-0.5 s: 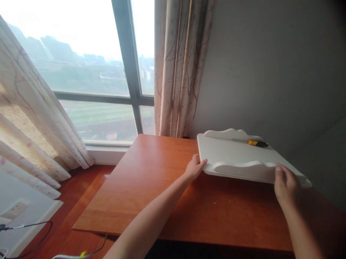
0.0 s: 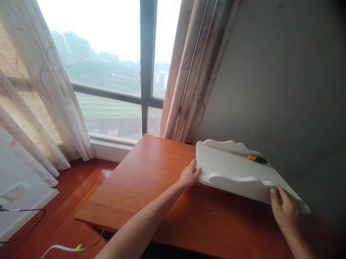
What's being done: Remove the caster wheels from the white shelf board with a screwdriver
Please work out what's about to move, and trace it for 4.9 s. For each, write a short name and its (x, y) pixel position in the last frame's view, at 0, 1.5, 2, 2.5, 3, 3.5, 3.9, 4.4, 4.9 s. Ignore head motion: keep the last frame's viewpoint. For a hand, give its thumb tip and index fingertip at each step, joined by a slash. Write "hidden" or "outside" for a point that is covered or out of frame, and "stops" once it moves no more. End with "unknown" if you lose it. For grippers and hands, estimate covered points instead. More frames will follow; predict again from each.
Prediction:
white shelf board with casters: (243, 173) (193, 175) (190, 177) (191, 178) (191, 178) (190, 177) stops
yellow and black screwdriver: (253, 158) (253, 158) (253, 158) (212, 159) (230, 167) (252, 191) hidden hidden hidden
left hand: (200, 169)/(198, 162) (137, 170)/(141, 165) (135, 174)/(138, 169) (135, 175)/(138, 169) (134, 175)/(138, 169) stops
right hand: (271, 192)/(273, 183) (213, 201)/(209, 186) (223, 163)/(219, 157) (214, 162)/(214, 160) (233, 170)/(228, 166) (249, 195)/(250, 196) (248, 206)/(243, 198) (250, 213)/(245, 199) (253, 215)/(248, 201)

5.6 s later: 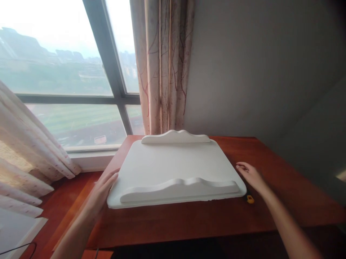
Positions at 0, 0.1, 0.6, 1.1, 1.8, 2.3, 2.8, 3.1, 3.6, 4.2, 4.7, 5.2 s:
white shelf board with casters: (177, 169) (177, 169) (177, 169) (177, 169) (180, 146) (181, 166) (175, 166) (174, 167) (172, 169) stops
yellow and black screwdriver: (248, 196) (248, 196) (248, 196) (248, 196) (248, 196) (248, 196) (248, 196) (248, 196) (262, 180) (279, 161) hidden (249, 175)
left hand: (120, 173)/(123, 168) (121, 170)/(125, 166) (129, 164)/(131, 166) (132, 163)/(135, 168) (122, 153)/(122, 152) (121, 160)/(126, 150) (122, 162)/(127, 152) (123, 164)/(126, 154) (105, 186)/(109, 173) (166, 222)/(172, 215) (197, 228)/(204, 218) (194, 231)/(199, 222)
right hand: (237, 166)/(235, 165) (237, 165)/(235, 164) (233, 161)/(231, 162) (224, 159)/(222, 162) (237, 143)/(236, 140) (240, 157)/(230, 149) (229, 161)/(220, 154) (227, 162)/(219, 155) (242, 184)/(239, 173) (288, 162)/(286, 157) (267, 150)/(267, 138) (248, 155)/(248, 144)

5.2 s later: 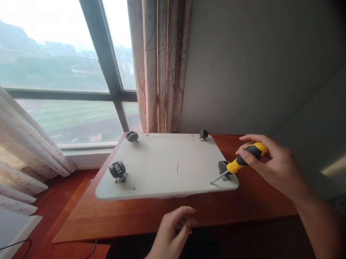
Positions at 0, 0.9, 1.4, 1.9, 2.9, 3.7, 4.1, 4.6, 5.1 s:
yellow and black screwdriver: (236, 165) (226, 165) (232, 163) (233, 165) (233, 167) (236, 165) (234, 166) (229, 165) (232, 167)
left hand: (189, 221)/(195, 213) (216, 200)/(208, 181) (216, 195)/(210, 180) (216, 195)/(211, 181) (215, 193)/(213, 182) (210, 188)/(215, 186) (205, 181)/(213, 185) (205, 181)/(212, 188) (204, 182)/(215, 185)
right hand: (240, 150)/(240, 140) (235, 154)/(223, 138) (234, 148)/(232, 142) (235, 149)/(230, 145) (239, 150)/(231, 147) (243, 154)/(230, 145) (243, 155)/(231, 143) (242, 154)/(228, 142) (246, 160)/(231, 147)

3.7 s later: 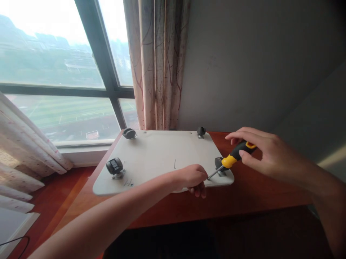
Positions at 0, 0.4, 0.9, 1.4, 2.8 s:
left hand: (205, 184)/(211, 182) (201, 177)/(209, 181) (201, 177)/(208, 183) (200, 178)/(211, 181) (204, 178)/(210, 182)

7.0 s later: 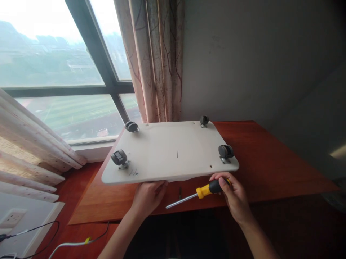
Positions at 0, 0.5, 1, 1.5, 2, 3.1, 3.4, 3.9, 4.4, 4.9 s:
white shelf board with casters: (170, 150) (171, 142) stops
yellow and black screwdriver: (204, 191) (203, 178) (220, 183) (223, 180) (222, 177) (143, 143) (143, 143) (182, 110) (204, 103) (200, 105)
left hand: (165, 184)/(167, 187) (168, 176)/(169, 177) (183, 195)/(182, 198) (145, 174)/(147, 176) (115, 164)/(116, 173) (123, 177)/(129, 177) (130, 176)/(134, 174) (140, 177)/(144, 175) (156, 172)/(163, 177) (159, 173)/(166, 177)
right hand: (220, 179)/(215, 181) (218, 168)/(214, 169) (239, 172)/(234, 173) (242, 171)/(237, 171) (240, 167)/(236, 167) (139, 125)/(146, 127) (135, 125)/(144, 126) (180, 92)/(185, 95) (206, 89)/(208, 91) (199, 91)/(201, 93)

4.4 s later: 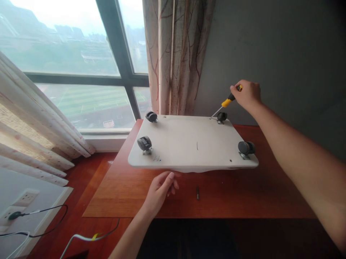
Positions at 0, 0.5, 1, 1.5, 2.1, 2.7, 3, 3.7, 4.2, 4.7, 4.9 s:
yellow and black screwdriver: (226, 103) (223, 104) (223, 101) (221, 101) (221, 101) (223, 101) (222, 101) (222, 99) stops
left hand: (174, 172)/(179, 178) (177, 173)/(182, 178) (181, 173)/(185, 178) (181, 175)/(184, 178) (184, 180)/(186, 183) (186, 182)/(188, 184) (186, 183)/(188, 185) (192, 183)/(194, 186) (210, 136)/(212, 138) (206, 120)/(209, 117) (207, 119)/(210, 116)
right hand: (231, 87)/(233, 90) (224, 89)/(226, 91) (222, 86)/(230, 88) (220, 88)/(226, 88) (220, 91)/(222, 85) (221, 87)/(228, 89) (220, 88)/(224, 86) (222, 90)/(224, 85) (220, 88)/(221, 82) stops

